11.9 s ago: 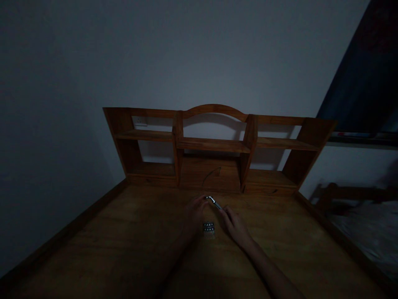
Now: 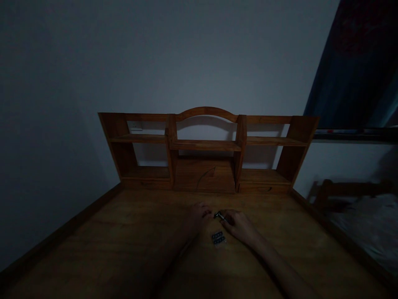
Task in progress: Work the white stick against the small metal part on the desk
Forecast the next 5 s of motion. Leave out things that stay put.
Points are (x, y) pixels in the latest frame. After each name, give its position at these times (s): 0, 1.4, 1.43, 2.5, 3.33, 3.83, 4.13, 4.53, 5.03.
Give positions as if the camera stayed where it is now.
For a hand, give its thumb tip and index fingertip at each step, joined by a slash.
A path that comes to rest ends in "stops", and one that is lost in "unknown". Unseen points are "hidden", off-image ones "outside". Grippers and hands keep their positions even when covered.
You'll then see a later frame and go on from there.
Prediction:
metal razor handle: (223, 218) (224, 210) (224, 211) (223, 210) (223, 213) (224, 211) (225, 211) (226, 212) (228, 210)
left hand: (213, 214)/(213, 212) (215, 204)/(217, 205) (215, 204)/(217, 206) unknown
right hand: (225, 221)/(220, 218) (224, 214)/(222, 212) (224, 214)/(221, 212) (225, 214)/(220, 212) (224, 217)/(219, 212) (224, 213)/(220, 211) (225, 212)/(225, 214) (224, 212)/(227, 215) (226, 209)/(229, 213)

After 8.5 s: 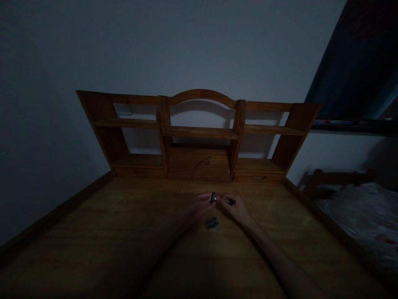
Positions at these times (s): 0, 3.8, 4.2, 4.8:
metal razor handle: (222, 199) (230, 188) (223, 187) (228, 193)
left hand: (212, 200)/(216, 195) (201, 189)/(205, 185) (196, 190)/(201, 180) (198, 191)/(203, 182)
right hand: (219, 199)/(223, 207) (227, 193)/(224, 188) (222, 192)/(219, 188) (228, 192)/(226, 198)

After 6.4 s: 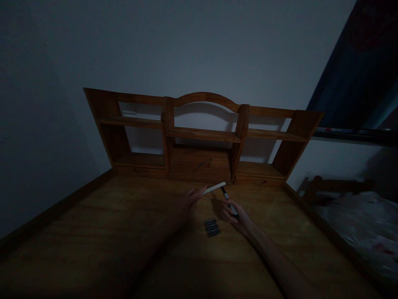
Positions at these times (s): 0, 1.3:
white stick: (211, 189) (204, 183)

